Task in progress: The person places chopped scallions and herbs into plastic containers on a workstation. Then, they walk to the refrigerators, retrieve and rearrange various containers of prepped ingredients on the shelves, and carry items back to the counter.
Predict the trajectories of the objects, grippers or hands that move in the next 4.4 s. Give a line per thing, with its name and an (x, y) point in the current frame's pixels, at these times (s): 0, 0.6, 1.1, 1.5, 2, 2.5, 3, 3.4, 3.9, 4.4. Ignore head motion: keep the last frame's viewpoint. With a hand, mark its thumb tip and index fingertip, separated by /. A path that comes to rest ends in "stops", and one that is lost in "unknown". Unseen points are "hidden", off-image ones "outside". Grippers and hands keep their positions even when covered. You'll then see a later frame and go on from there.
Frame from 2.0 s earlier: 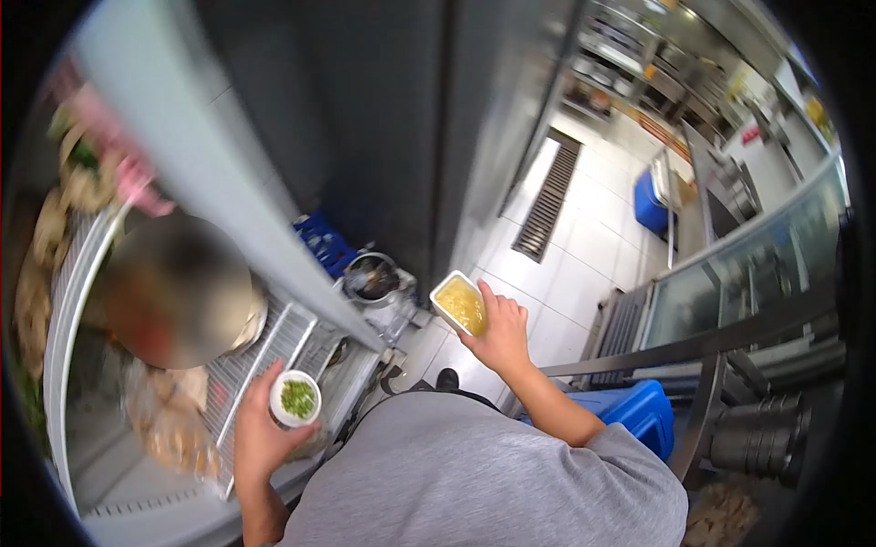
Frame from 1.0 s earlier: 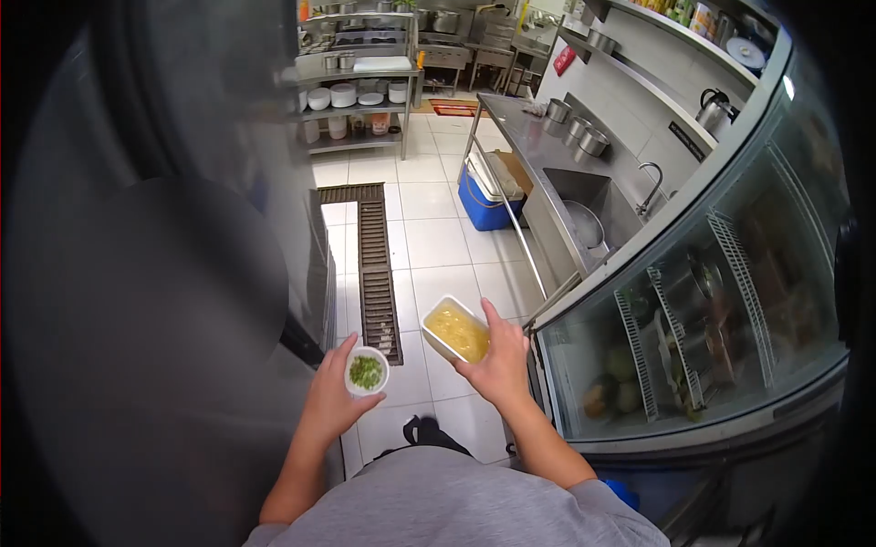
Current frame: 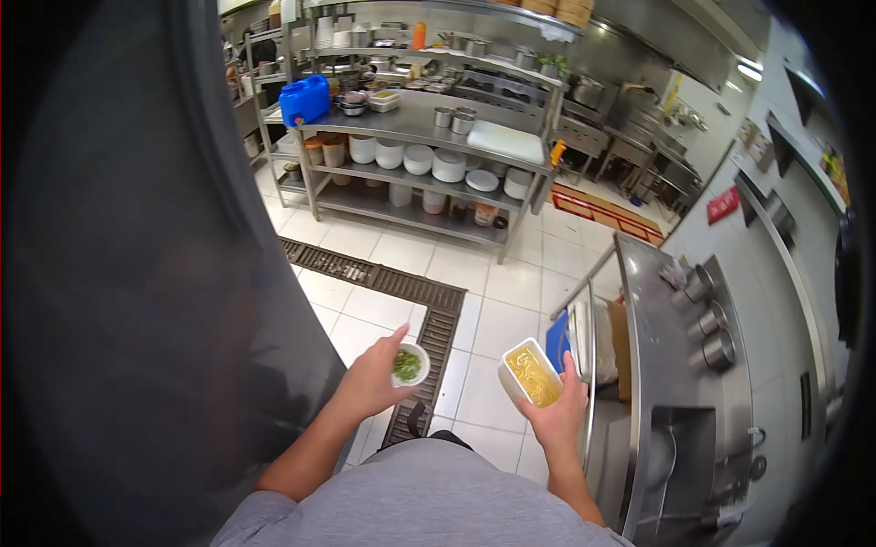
small white cup of chopped scallions: (408, 365) (346, 237) (260, 180) (223, 165) (161, 176) (129, 186) (95, 231) (86, 252) stops
white rectangular container of yellow shredded ginger: (531, 375) (400, 179) (306, 137) (252, 138) (188, 148) (145, 165) (92, 199) (66, 227) (57, 250) (50, 271)
left hand: (414, 391)/(402, 328) (360, 230)/(328, 209) (269, 169)/(244, 163) (230, 154)/(209, 153) (165, 166)/(150, 169) (132, 177)/(119, 183) (97, 221)/(85, 228) (87, 242)/(78, 251) stops
right hand: (522, 404)/(568, 357) (406, 185)/(409, 148) (308, 138)/(308, 113) (255, 134)/(250, 117) (189, 145)/(184, 132) (146, 160)/(140, 151) (94, 193)/(88, 186) (68, 221)/(62, 214) (51, 254)/(48, 254) (50, 266)/(48, 265)

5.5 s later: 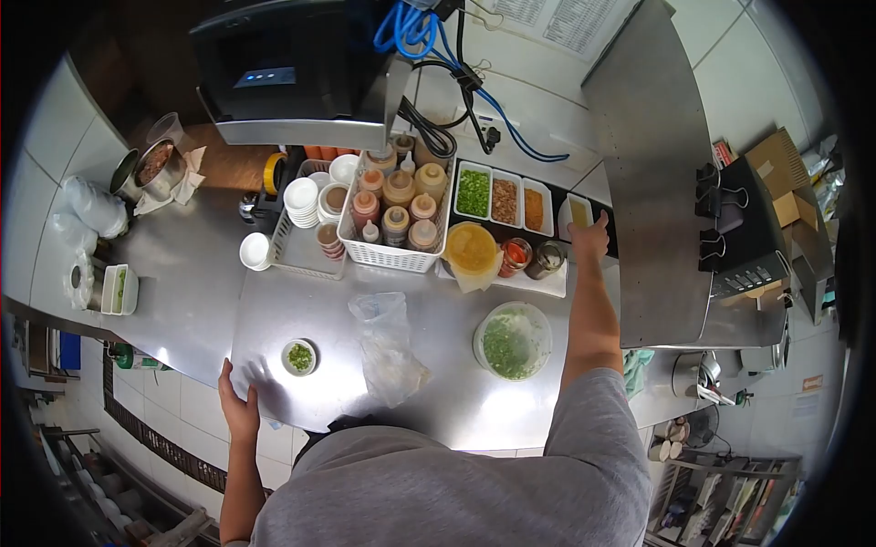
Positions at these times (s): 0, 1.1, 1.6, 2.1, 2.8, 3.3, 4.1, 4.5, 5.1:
white rectangular container of yellow shredded ginger: (578, 215) (597, 227) stops
white rectangular container of green herbs: (122, 290) (122, 290) (122, 290) (122, 290) (124, 286) (142, 290) (257, 327) (240, 337) (236, 322)
empty white rectangular container: (108, 290) (108, 290) (108, 290) (108, 290) (111, 288) (128, 274) (249, 289) (257, 287) (182, 299)
right hand: (569, 226)/(602, 211) (563, 216)/(563, 215) (561, 224)/(557, 223) (575, 218)/(571, 202) (271, 376)/(265, 366) (194, 369)/(189, 358) (246, 354)/(248, 350) (241, 355)/(241, 351) (238, 355)/(241, 350)

